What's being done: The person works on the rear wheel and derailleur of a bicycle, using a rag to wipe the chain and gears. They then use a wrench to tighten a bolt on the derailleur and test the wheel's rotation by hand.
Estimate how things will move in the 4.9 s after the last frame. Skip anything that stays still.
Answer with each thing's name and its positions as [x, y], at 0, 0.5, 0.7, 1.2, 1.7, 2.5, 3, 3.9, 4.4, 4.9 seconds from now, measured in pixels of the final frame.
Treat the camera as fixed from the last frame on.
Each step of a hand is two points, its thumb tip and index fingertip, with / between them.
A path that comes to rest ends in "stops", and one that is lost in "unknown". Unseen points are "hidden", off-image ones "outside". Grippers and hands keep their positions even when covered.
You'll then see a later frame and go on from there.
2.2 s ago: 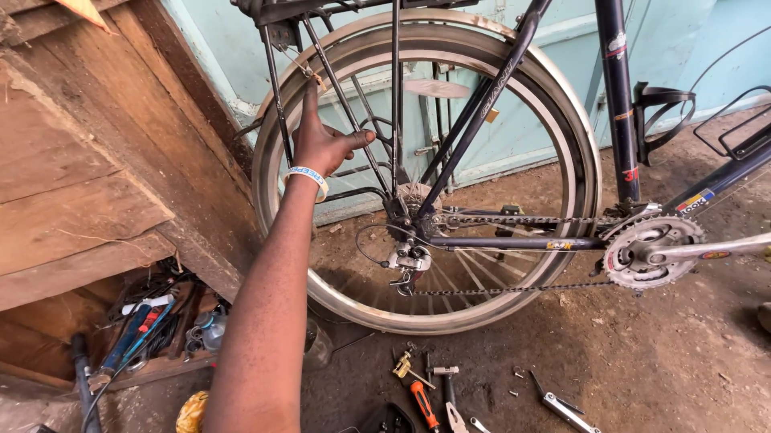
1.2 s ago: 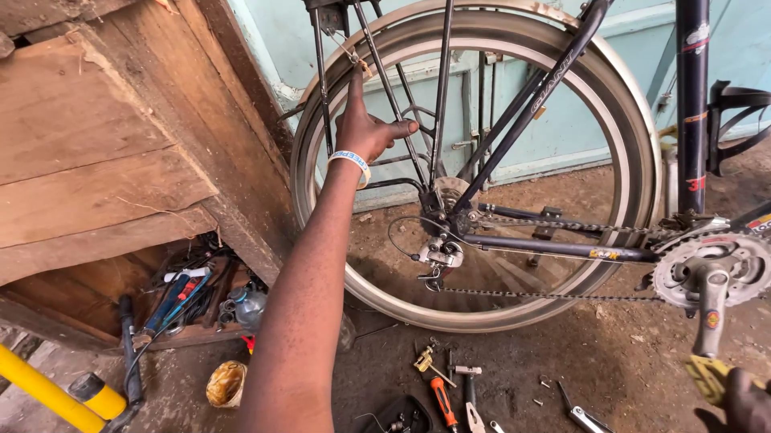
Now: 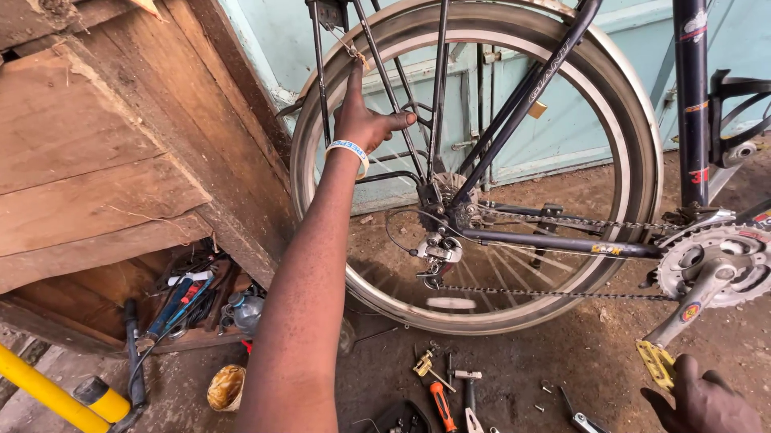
dark blue bicycle: [566, 198] [568, 198] [569, 198] [571, 195] [568, 194] [571, 191] [567, 190] [572, 177] [572, 181] [570, 184]
yellow pedal on silver crank: [657, 363] [658, 364] [659, 365] [664, 364] [681, 369] [671, 356] [638, 340] [632, 284] [633, 312] [658, 346]
left hand: [415, 119]/[360, 65] [418, 119]/[352, 82] [417, 120]/[354, 82] [418, 109]/[361, 116] [424, 111]/[386, 79] [425, 109]/[361, 57] [419, 113]/[346, 51] [433, 96]/[365, 47] [431, 104]/[365, 43] [428, 109]/[355, 56]
right hand: [643, 393]/[685, 378] [646, 395]/[684, 377] [646, 395]/[685, 377] [653, 394]/[690, 375] [669, 396]/[711, 380] [647, 382]/[695, 370] [605, 358]/[652, 362] [594, 296]/[613, 287] [600, 326]/[633, 312] [635, 370]/[670, 335]

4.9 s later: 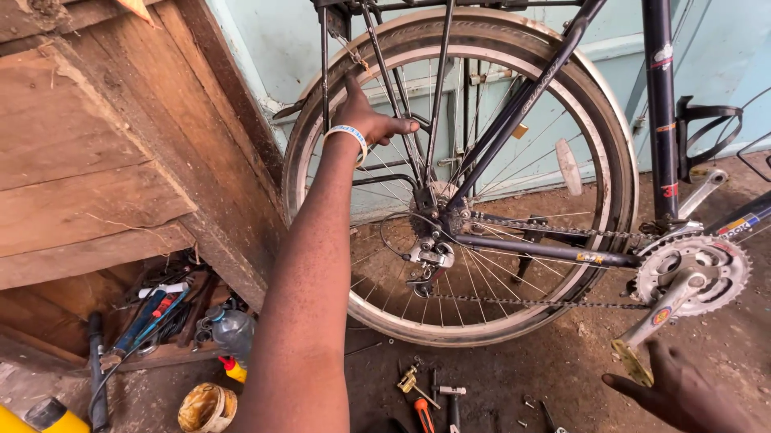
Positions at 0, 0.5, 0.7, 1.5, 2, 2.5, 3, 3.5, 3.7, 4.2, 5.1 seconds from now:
dark blue bicycle: [551, 204] [546, 211] [546, 213] [542, 221] [544, 224] [544, 225] [543, 221] [545, 219] [543, 222] [546, 224] [560, 225]
yellow pedal on silver crank: [632, 362] [633, 392] stops
left hand: [417, 127]/[346, 73] [407, 140]/[358, 119] [401, 148]/[356, 126] [402, 161]/[375, 128] [394, 161]/[380, 137] [395, 158]/[367, 139] [402, 158]/[336, 143] [394, 151]/[336, 136] [401, 145]/[343, 133] [392, 140]/[370, 128] [396, 139]/[383, 142]
right hand: [611, 385]/[642, 351] [445, 147]/[459, 136] [432, 146]/[431, 146] [397, 157]/[432, 152] [410, 162]/[418, 152] [407, 160]/[419, 150] [411, 157]/[428, 155] [411, 220]/[425, 188] [503, 209]/[511, 174] [522, 317]/[531, 251] [641, 259]/[650, 232]

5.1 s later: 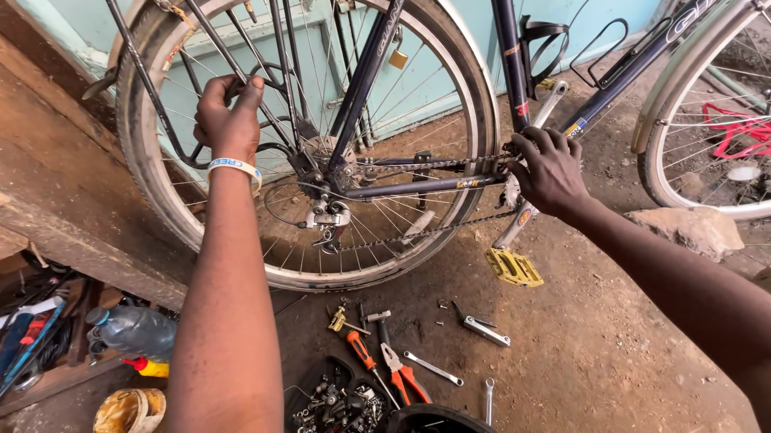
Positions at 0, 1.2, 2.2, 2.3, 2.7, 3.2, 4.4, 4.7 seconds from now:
left hand: [261, 79]/[248, 85] [266, 99]/[249, 102] [278, 139]/[245, 102] [279, 140]/[246, 101] [279, 139]/[240, 111] [279, 141]/[229, 121] [278, 146]/[229, 132] [281, 146]/[231, 139]
right hand: [507, 163]/[513, 138] [506, 191]/[512, 149] [509, 202]/[514, 153] [511, 204]/[514, 152] [515, 211]/[515, 153] [516, 214]/[515, 153] outside outside

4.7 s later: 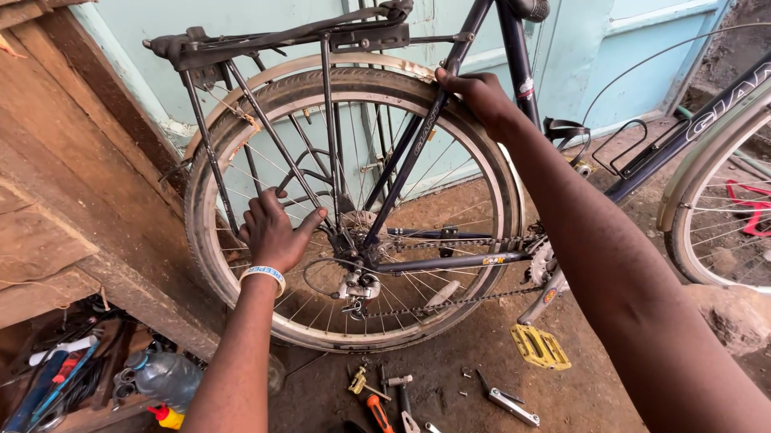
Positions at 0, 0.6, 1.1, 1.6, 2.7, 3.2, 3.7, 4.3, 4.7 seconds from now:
right hand: [436, 73]/[437, 79] [451, 93]/[454, 100] [509, 187]/[508, 157] [512, 189]/[510, 173] [513, 203]/[511, 180] [510, 211]/[511, 184] [512, 207]/[520, 184] [512, 201]/[516, 173] [518, 164]/[527, 146]

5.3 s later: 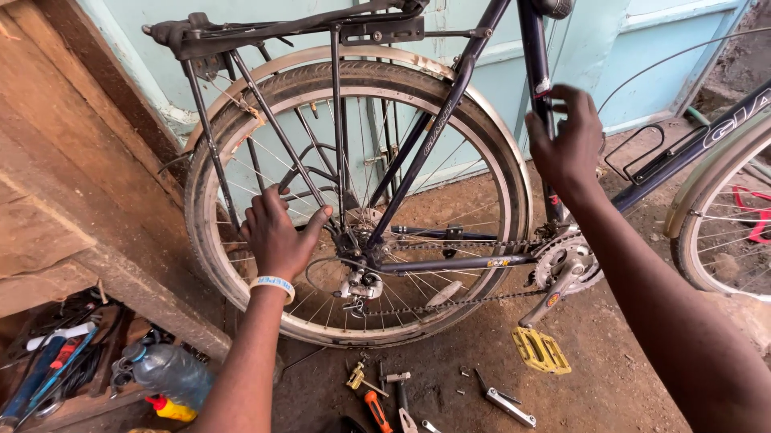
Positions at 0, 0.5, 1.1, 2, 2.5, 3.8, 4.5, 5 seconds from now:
dark blue bicycle: [464, 214] [466, 196] [465, 195] [467, 197] [468, 197] [449, 251] [455, 259] [445, 247]
folding hex key multi-tool: [510, 407] [510, 407] [510, 407] [510, 407] [510, 407] [510, 407] [504, 374] [499, 378]
left hand: [326, 210]/[283, 192] [327, 197]/[281, 188] [327, 202]/[281, 195] [337, 200]/[283, 187] [337, 202]/[285, 187] [324, 252]/[278, 239] [329, 270]/[311, 268] unknown
right hand: [531, 116]/[554, 90] [521, 58]/[540, 77] [525, 71]/[540, 77] [526, 81]/[547, 72] [528, 81]/[545, 72] [491, 262]/[493, 252] [510, 395]/[516, 378] [500, 395]/[509, 382]

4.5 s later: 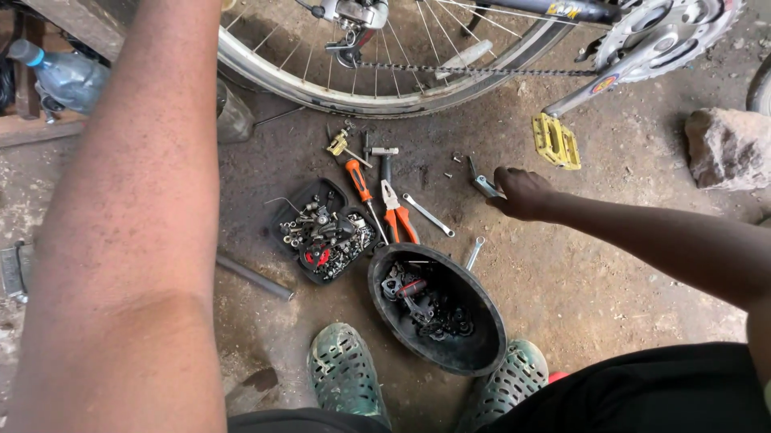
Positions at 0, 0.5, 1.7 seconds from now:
dark blue bicycle: [494, 18] outside outside
black bowl of bike parts: [436, 309] [436, 309] [204, 195]
right hand: [489, 207]/[500, 193] [477, 205]/[490, 194] [476, 131]/[487, 155]

